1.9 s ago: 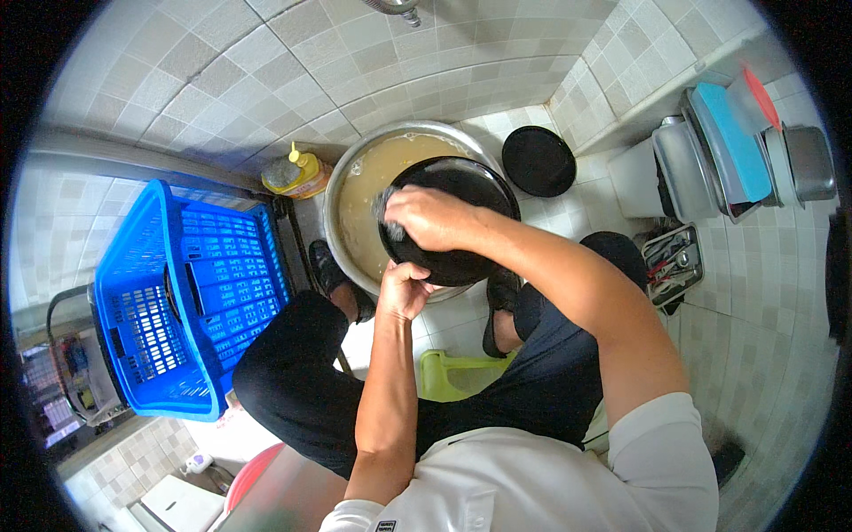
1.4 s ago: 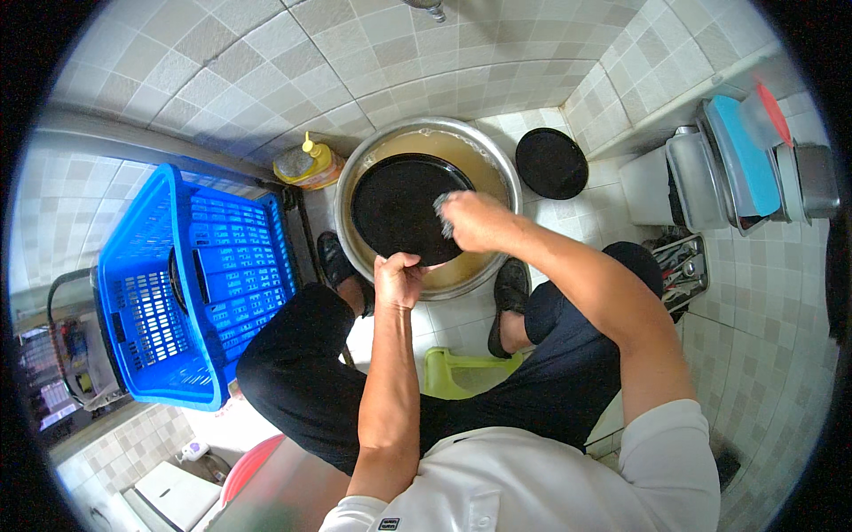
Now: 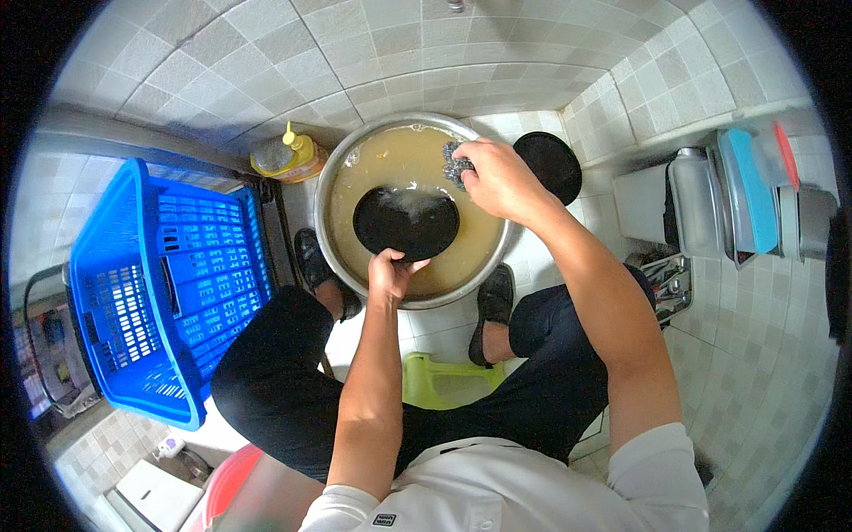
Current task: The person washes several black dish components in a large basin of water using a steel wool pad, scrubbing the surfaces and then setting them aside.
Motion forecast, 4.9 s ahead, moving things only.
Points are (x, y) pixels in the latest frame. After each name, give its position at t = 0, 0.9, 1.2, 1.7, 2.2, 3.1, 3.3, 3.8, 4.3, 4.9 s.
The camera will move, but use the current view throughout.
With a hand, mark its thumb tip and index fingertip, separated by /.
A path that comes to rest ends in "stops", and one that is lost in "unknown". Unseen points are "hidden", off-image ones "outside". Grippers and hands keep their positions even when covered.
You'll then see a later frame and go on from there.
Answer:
round black pan: (406, 222) (419, 220) (412, 225) (407, 226) (429, 217) (400, 195) (384, 195) (398, 226) (400, 232) (404, 239)
steel wool pad: (457, 164) (462, 174) (456, 168) (464, 192) (472, 215) (443, 205) (446, 195) (440, 220) (423, 198) (404, 237)
left hand: (401, 253)/(406, 233) (398, 243)/(392, 248) (391, 241)/(390, 245) (398, 244)/(406, 247) (437, 251)/(445, 255) (428, 238)/(404, 215) (397, 225)/(393, 218) (368, 228)/(378, 227) (356, 248)/(375, 238) (359, 247)/(376, 237)
right hand: (469, 171)/(461, 157) (464, 179)/(456, 166) (464, 171)/(461, 157) (465, 179)/(464, 178) (467, 206)/(466, 206) (440, 192)/(431, 189) (445, 184)/(439, 180) (449, 227)/(443, 215) (428, 197)/(424, 190) (413, 239)/(410, 232)

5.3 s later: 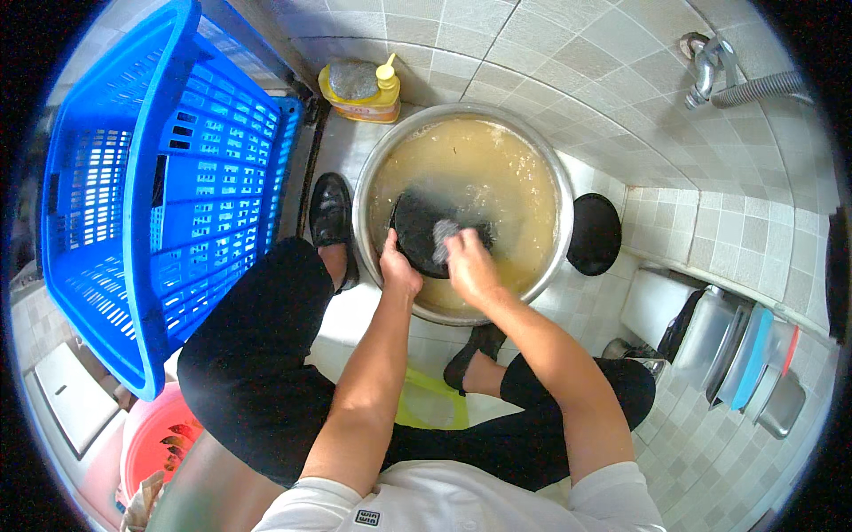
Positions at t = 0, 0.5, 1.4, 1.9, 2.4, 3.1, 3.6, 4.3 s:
round black pan: (437, 233) (445, 231) (441, 237) (456, 239) (444, 217) (476, 207) (476, 200) (489, 250)
steel wool pad: (445, 239) (411, 242) (427, 185) (456, 261) (485, 212) (463, 199) (514, 211) (539, 195)
left hand: (392, 228)/(412, 219) (393, 228)/(410, 219) (395, 231)/(412, 221) (404, 228)/(421, 218) (432, 229)/(423, 217) (463, 232)/(462, 229) (450, 226)/(438, 201) (461, 230)/(460, 220)
right hand: (456, 249)/(454, 239) (423, 257)/(417, 245) (434, 189)/(426, 178) (473, 277)/(464, 264) (487, 218)/(491, 198) (465, 201)/(475, 185) (527, 195)/(517, 197) (537, 192)/(535, 173)

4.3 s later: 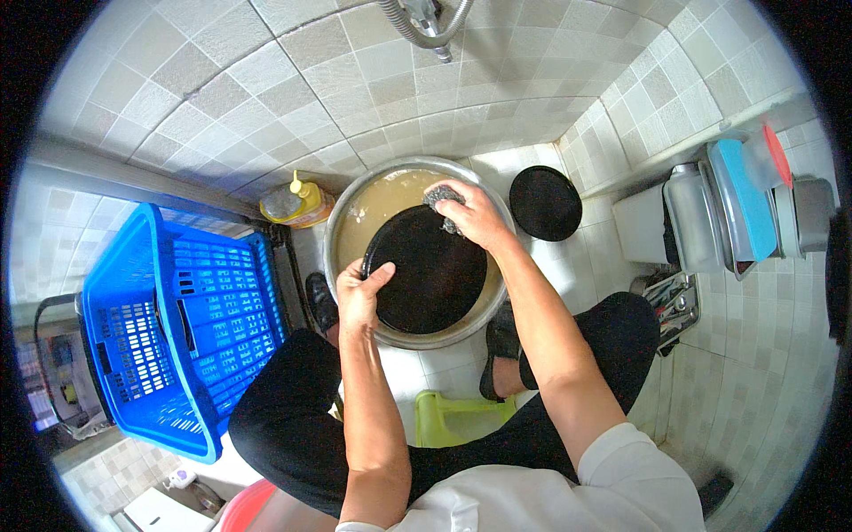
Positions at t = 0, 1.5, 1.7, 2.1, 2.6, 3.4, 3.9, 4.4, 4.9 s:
round black pan: (425, 269) (368, 246) (365, 248) (402, 235) (442, 259) (429, 266) (428, 264) (430, 252) (382, 244)
steel wool pad: (443, 205) (429, 262) (424, 283) (462, 257) (501, 240) (490, 247) (487, 239) (494, 237) (442, 269)
left hand: (391, 266)/(388, 259) (351, 266)/(342, 260) (352, 266)/(345, 259) (410, 268)/(407, 262) (459, 293)/(463, 270) (453, 293)/(459, 271) (442, 298)/(445, 278) (398, 269)/(404, 253) (348, 252)/(344, 235)
right hand: (437, 204)/(432, 191) (425, 257)/(425, 259) (420, 277)/(421, 277) (464, 242)/(459, 245) (507, 231)/(505, 230) (495, 236)/(493, 235) (492, 227)/(488, 226) (497, 223)/(496, 221) (450, 240)/(466, 221)

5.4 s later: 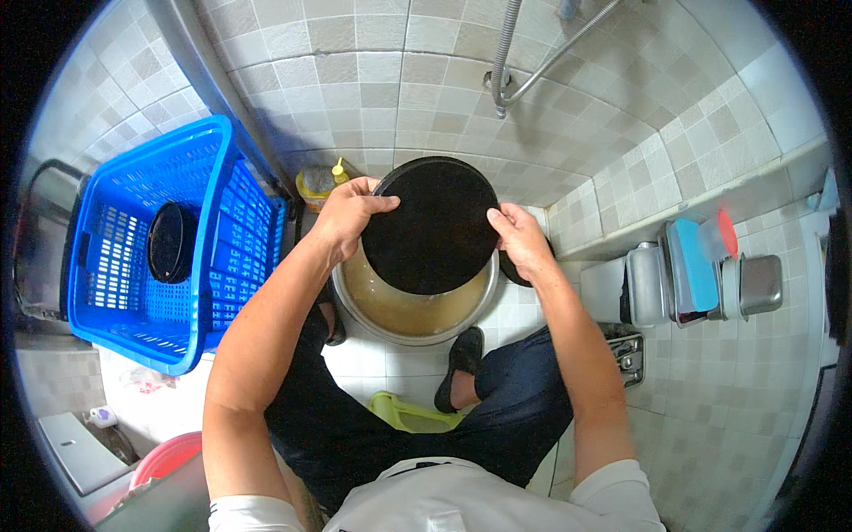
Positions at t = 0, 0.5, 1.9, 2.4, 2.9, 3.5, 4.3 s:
round black pan: (430, 225) (441, 228) (459, 237) (460, 239) (463, 234) (464, 234) (547, 244)
left hand: (397, 202)/(395, 195) (397, 196)/(396, 194) (413, 200)/(409, 198) (414, 204)/(404, 197) (415, 209)/(407, 200) (411, 221)/(405, 211) (393, 232)/(385, 216)
right hand: (491, 212)/(489, 211) (499, 203)/(499, 206) (521, 218)/(518, 221) (519, 220)/(516, 224) (521, 224)/(519, 226) (517, 235)/(519, 232) (558, 238)/(566, 230)

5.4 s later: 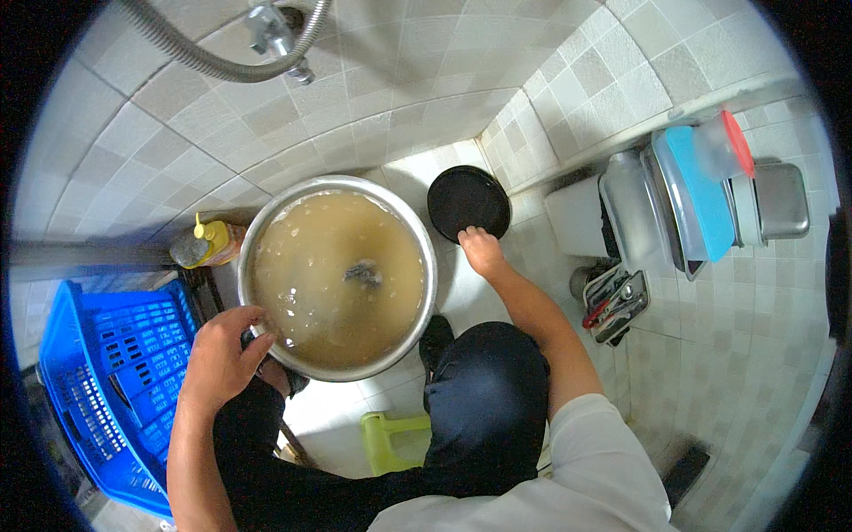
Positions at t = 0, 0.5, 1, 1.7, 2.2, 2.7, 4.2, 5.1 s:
steel wool pad: (362, 274) (362, 274) (362, 274) (363, 271) (362, 293) (345, 312) (367, 302) (307, 315)
left hand: (267, 339)/(259, 318) (283, 341)/(274, 323) (301, 308)/(292, 305) (321, 308)/(313, 309) (308, 300)/(298, 299) (311, 308)/(298, 310) (329, 321)/(325, 313) (332, 333)/(332, 319)
right hand: (467, 241)/(468, 241) (463, 242)/(464, 243) (445, 250)/(448, 239) (369, 293)/(360, 276) (368, 303)/(359, 290) (356, 318)/(344, 297) (381, 300)/(379, 297) (318, 319)/(310, 313)

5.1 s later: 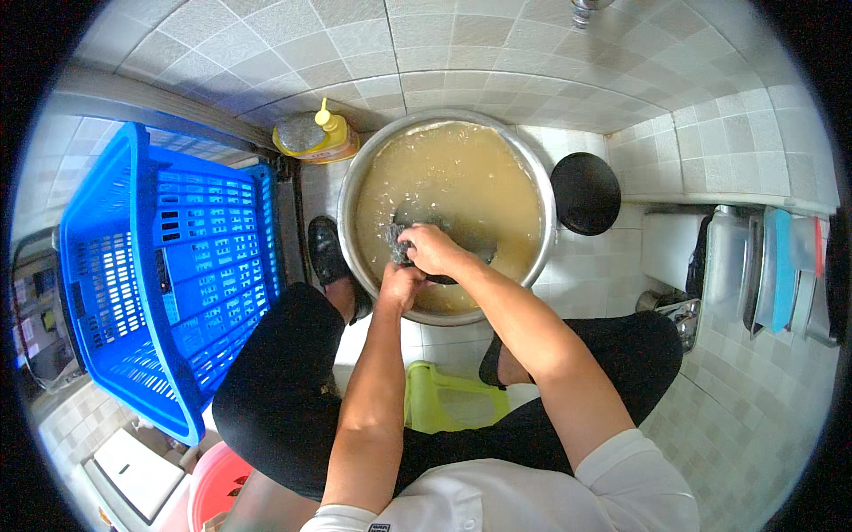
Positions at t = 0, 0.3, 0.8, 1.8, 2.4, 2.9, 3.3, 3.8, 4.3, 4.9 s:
steel wool pad: (401, 243) (423, 273) (404, 259) (463, 266) (390, 236) (402, 258) (405, 249) (407, 226) (438, 252) (402, 236)
round black pan: (443, 245) (434, 241) (447, 248) (429, 250) (449, 269) (428, 245) (440, 244) (462, 260) (410, 231) (458, 252)
left hand: (420, 270)/(422, 255) (406, 266)/(419, 254) (384, 261)/(420, 251) (418, 278)/(412, 263) (412, 296)/(410, 279) (404, 285)/(396, 266) (413, 283)/(404, 266) (427, 294)/(426, 272) (401, 277)/(389, 261) (431, 291)/(430, 269)
right hand: (409, 251)/(401, 242) (445, 279)/(440, 275) (413, 263)/(415, 249) (476, 278)/(474, 271) (405, 246)/(400, 237) (427, 270)/(419, 261) (431, 262)/(428, 252) (425, 238)/(416, 226) (454, 259)/(453, 255) (413, 242)/(401, 228)

